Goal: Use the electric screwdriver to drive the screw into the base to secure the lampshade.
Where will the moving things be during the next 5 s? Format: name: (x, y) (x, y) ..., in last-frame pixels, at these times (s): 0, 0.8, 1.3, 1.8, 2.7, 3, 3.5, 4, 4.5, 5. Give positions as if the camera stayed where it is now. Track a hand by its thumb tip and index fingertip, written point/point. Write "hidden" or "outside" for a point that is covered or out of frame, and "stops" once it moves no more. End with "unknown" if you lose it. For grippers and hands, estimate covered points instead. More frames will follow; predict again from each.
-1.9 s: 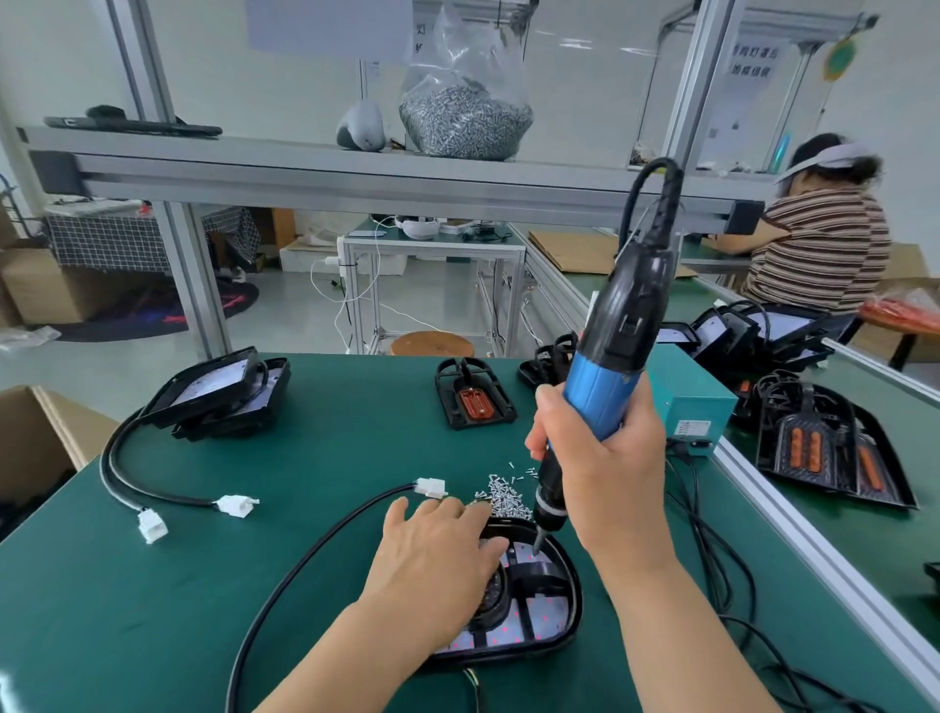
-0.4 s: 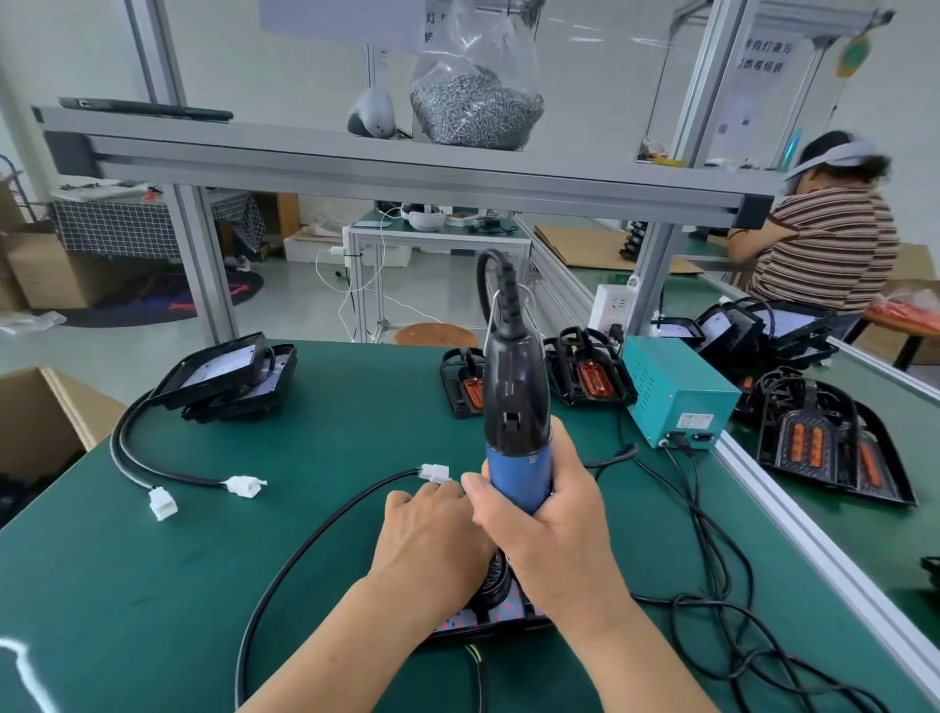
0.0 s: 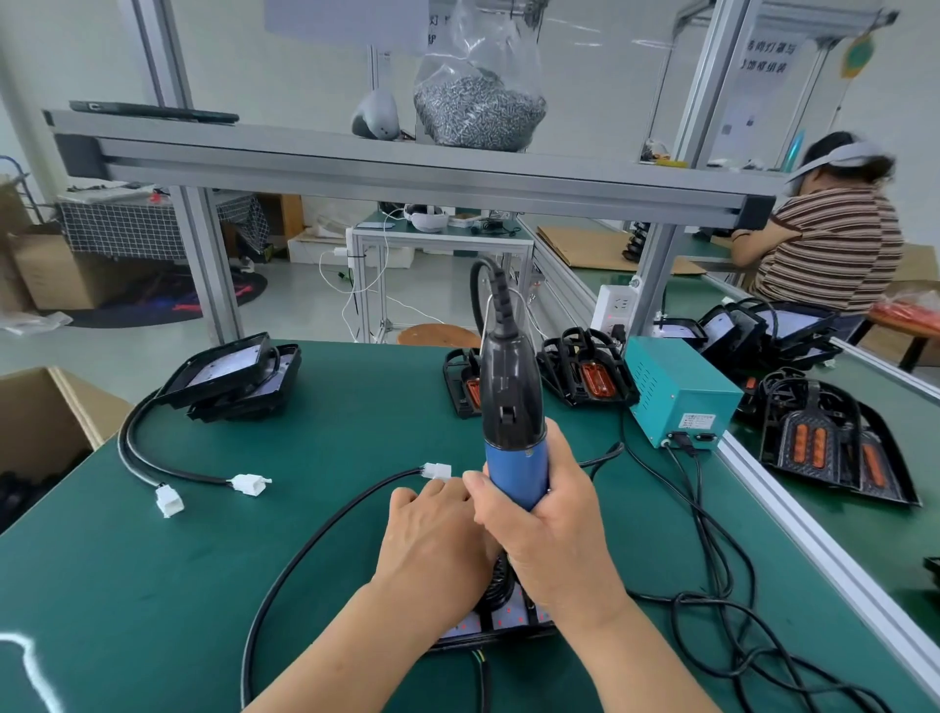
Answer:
blue and black electric screwdriver: (515, 445) (644, 364) (623, 378) (667, 347) (647, 312) (631, 310) (514, 349) (480, 358) (442, 371) (401, 392)
assembled black lamp with cable: (496, 603) (482, 570) (482, 570) (482, 570) (482, 570) (482, 570) (467, 570) (464, 583) (463, 584) (455, 592)
small silver screw: hidden hidden hidden (490, 469) (487, 451) (484, 451) (417, 503) (409, 508) hidden hidden
left hand: (473, 523)/(483, 526) (474, 463)/(479, 464) (479, 469)/(480, 471) (489, 471)/(489, 462) (491, 447)/(499, 464) (468, 438)/(491, 458) (391, 492)/(374, 533) (393, 493)/(412, 506) (393, 493)/(412, 506) (391, 499)/(410, 520)
right hand: (462, 481)/(487, 459) (584, 364)/(606, 373) (569, 380)/(590, 386) (611, 330)/(636, 332) (588, 297)/(620, 292) (573, 299)/(602, 301) (455, 354)/(480, 351) (425, 367)/(450, 357) (386, 384)/(409, 363) (344, 409)/(368, 386)

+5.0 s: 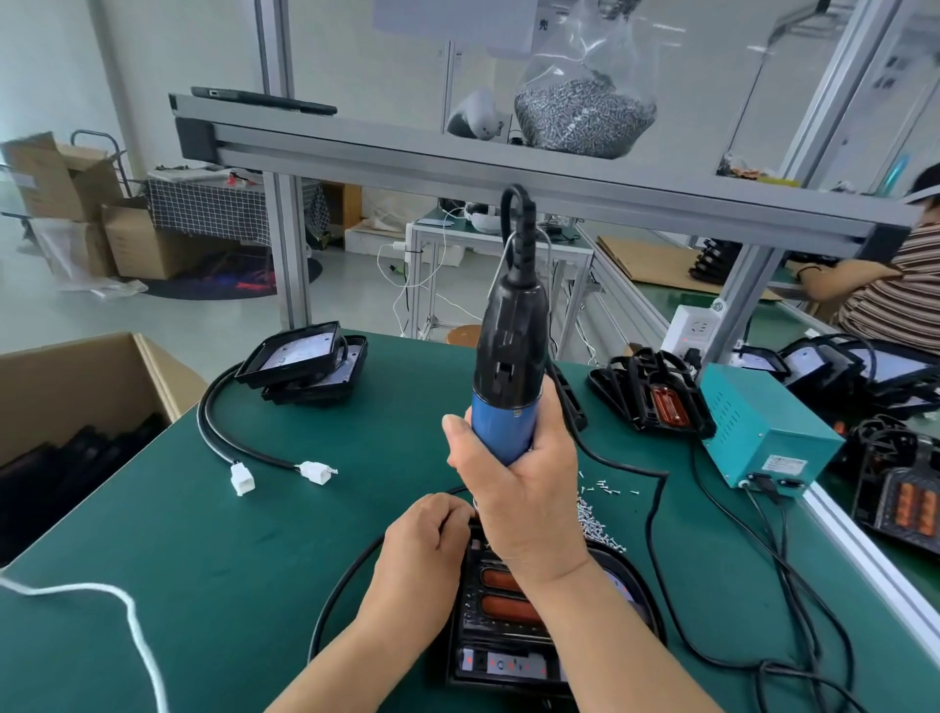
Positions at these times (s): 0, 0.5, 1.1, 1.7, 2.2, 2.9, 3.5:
blue and black electric screwdriver: (505, 407) (523, 417) (694, 382) (709, 380) (752, 385) (776, 370) (764, 368)
assembled black lamp with cable: (521, 617) (522, 624) (545, 629) stops
left hand: (461, 510)/(483, 535) (468, 510)/(473, 539) (512, 491)/(519, 491) (542, 505)/(533, 507) (529, 486)/(539, 493) (546, 513)/(561, 509) (543, 512)/(562, 515)
right hand: (443, 417)/(475, 398) (462, 433)/(494, 405) (640, 371)/(663, 375) (649, 369)/(670, 371) (683, 365)/(709, 370) (707, 347)/(730, 350) (693, 347)/(718, 348)

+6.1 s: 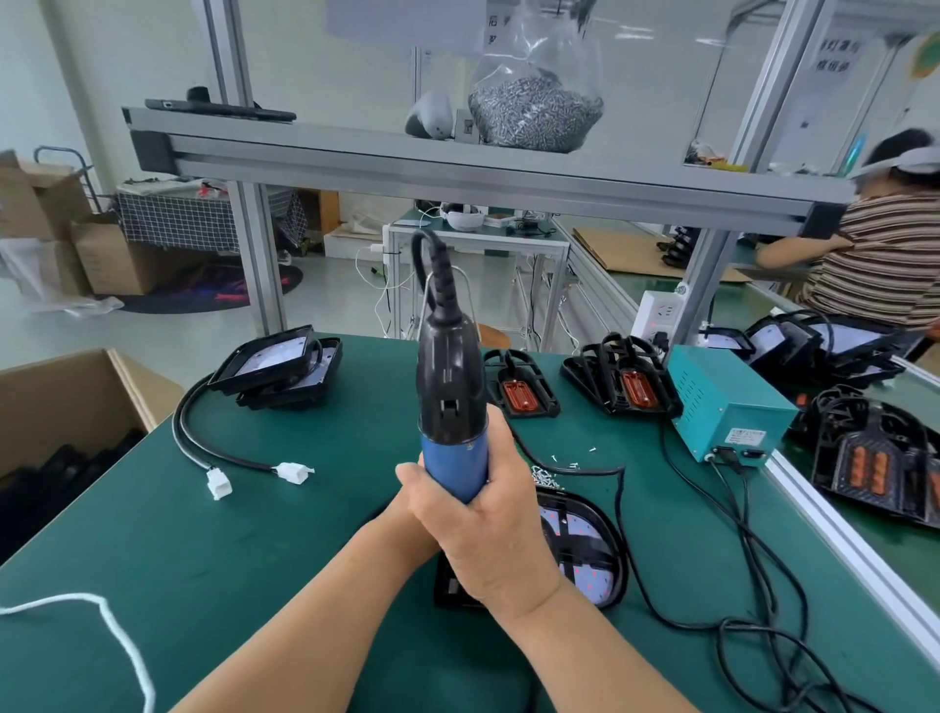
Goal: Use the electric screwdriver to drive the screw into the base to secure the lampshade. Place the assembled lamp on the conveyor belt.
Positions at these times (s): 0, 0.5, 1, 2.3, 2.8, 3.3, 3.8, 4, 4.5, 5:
blue and black electric screwdriver: (454, 437) (611, 406) (717, 490) (689, 528) stops
assembled black lamp with cable: hidden (507, 539) (494, 542) (629, 387) (685, 404) (583, 470) (532, 492) (530, 455) (682, 335) outside
right hand: (400, 472)/(422, 431) (563, 394)/(568, 400) (701, 466)/(697, 470) (613, 396)/(592, 371) (752, 413)/(676, 384) (614, 506)/(547, 471) (551, 457)/(518, 422) (553, 415)/(511, 411) (704, 317)/(667, 312) outside

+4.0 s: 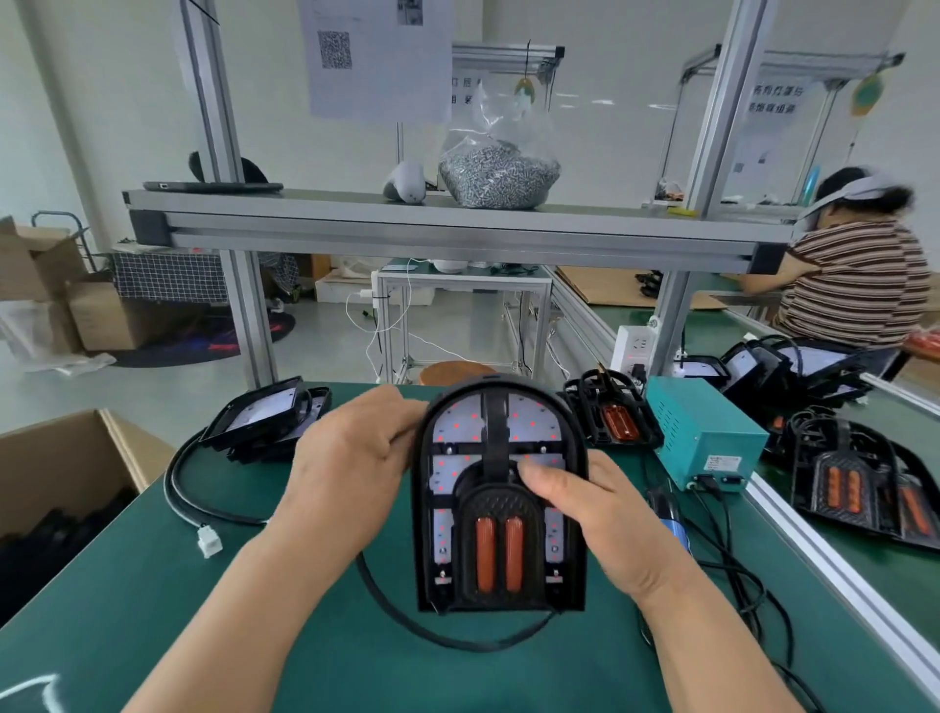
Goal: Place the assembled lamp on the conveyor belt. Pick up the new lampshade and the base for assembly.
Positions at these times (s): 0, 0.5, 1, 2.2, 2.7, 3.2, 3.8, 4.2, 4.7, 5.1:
assembled black lamp with cable: (499, 497) (625, 380) (914, 402) outside outside hidden hidden hidden hidden hidden
black lamp base with white LED board: (256, 412) (256, 412) (256, 412) (256, 412) (256, 412) (256, 412) (247, 405) (264, 402) (402, 445) (484, 479)
left hand: (413, 425)/(434, 446) (511, 407)/(490, 358) (850, 392)/(850, 359) outside outside (612, 419)/(641, 426) (310, 426)/(292, 407) (250, 425)/(260, 420) (396, 522)/(407, 497) (305, 504)/(281, 462)
right hand: (520, 457)/(484, 454) (655, 358)/(617, 356) outside outside outside (651, 410)/(654, 362) (391, 458)/(389, 422) (396, 476)/(391, 445) (415, 429)/(387, 454) (505, 482)/(477, 482)

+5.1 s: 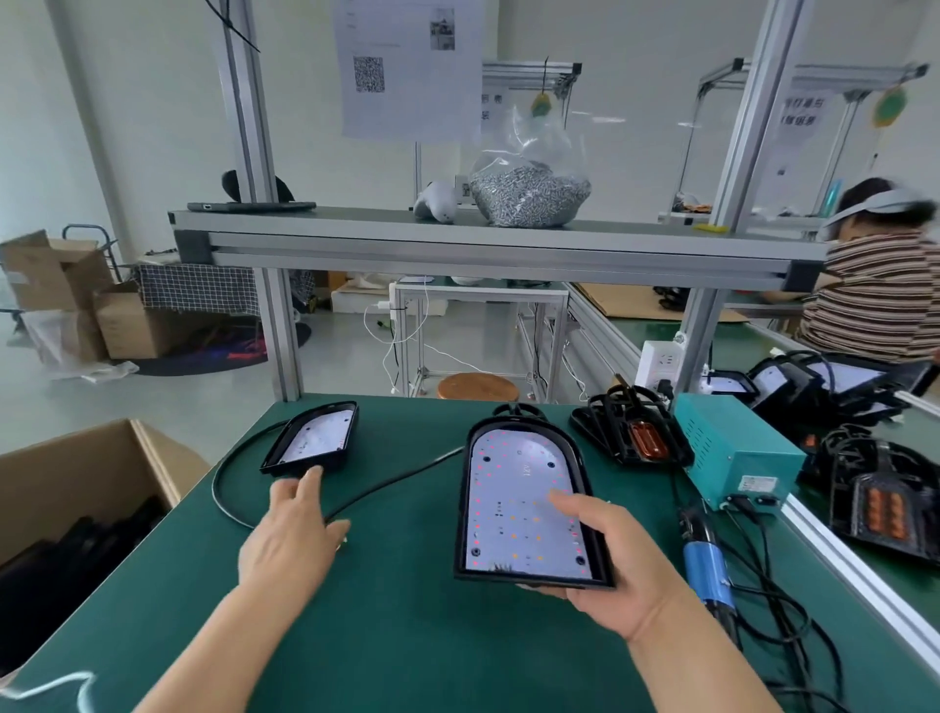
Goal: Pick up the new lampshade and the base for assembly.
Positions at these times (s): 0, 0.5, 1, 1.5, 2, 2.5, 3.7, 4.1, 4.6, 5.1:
black lamp base with white LED board: (526, 500) (525, 614) (504, 633) (502, 617) (504, 621) (467, 585) (467, 585) (467, 585) (468, 608) (461, 614)
black lampshade with orange strips: (517, 412) (517, 412) (517, 412) (517, 412) (517, 412) (517, 412) (533, 451) (493, 500) (472, 572) (478, 580)
left hand: (339, 519)/(315, 476) (388, 454)/(386, 465) (334, 486)/(336, 491) (370, 499)/(364, 483) (486, 575)/(454, 570) (541, 525)/(536, 514) (471, 443)/(473, 452) (485, 511)/(482, 452) (466, 588)/(492, 549) (486, 594)/(503, 556)
right hand: (545, 503)/(516, 502) (531, 576)/(507, 595) (532, 578)/(541, 625) (643, 533)/(671, 531) (673, 588)/(717, 558) (675, 564)/(713, 552) (571, 474)/(605, 431) (524, 504)/(534, 473) (542, 570)/(550, 593) (549, 578)/(542, 593)

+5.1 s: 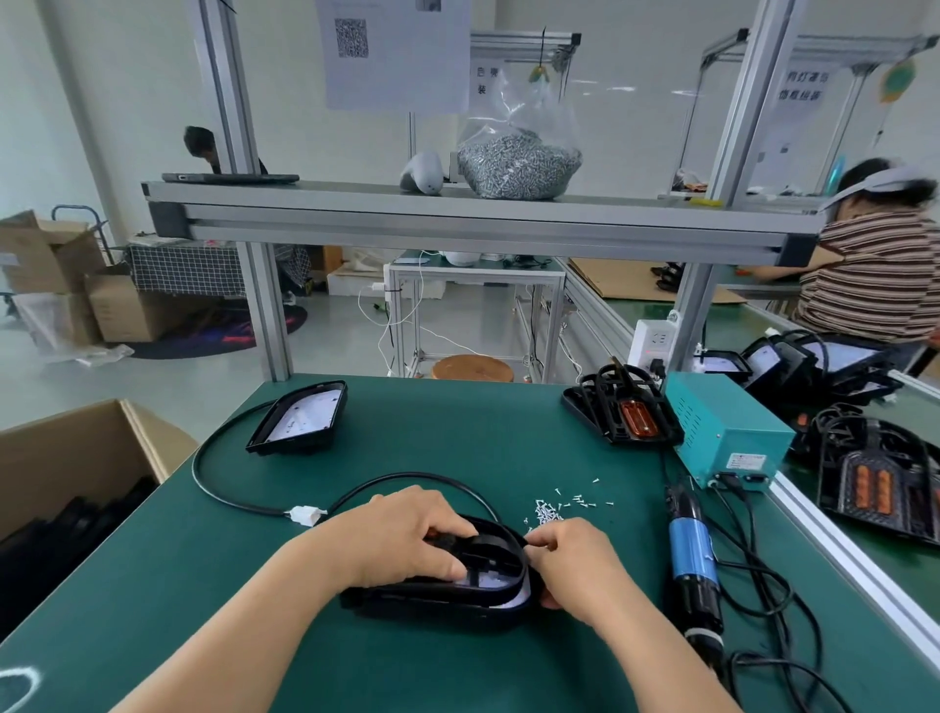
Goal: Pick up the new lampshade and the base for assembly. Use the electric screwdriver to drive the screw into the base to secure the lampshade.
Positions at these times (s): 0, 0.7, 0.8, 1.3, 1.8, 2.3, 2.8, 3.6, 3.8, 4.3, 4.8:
blue and black electric screwdriver: (693, 556) (693, 556) (693, 556) (693, 556) (693, 556) (686, 555) (715, 486) (719, 440) (719, 436) (765, 370) (742, 350)
black lamp base with white LED board: (444, 588) (452, 592) (452, 588) (463, 570) (463, 569) (461, 574) (458, 587) (426, 589) stops
black lampshade with orange strips: (463, 556) (459, 568) (454, 566) (459, 551) (460, 551) (457, 556) (454, 570) (430, 564) stops
left hand: (468, 569)/(486, 532) (482, 567)/(503, 537) (432, 505)/(439, 472) (420, 518)/(438, 525) (428, 532)/(436, 528) (423, 522)/(413, 536) (423, 535)/(403, 546) (578, 564)/(593, 559) (580, 550)/(591, 552) (570, 513)/(573, 509) (568, 498)/(579, 512)
right hand: (533, 553)/(526, 568) (511, 541)/(532, 567) (521, 535)/(540, 566) (500, 538)/(519, 533) (527, 532)/(558, 503) (651, 579)/(699, 563) (667, 514)/(681, 491) (663, 436)/(685, 443) (658, 427)/(688, 435) (697, 359)/(723, 349) (666, 346)/(699, 338)

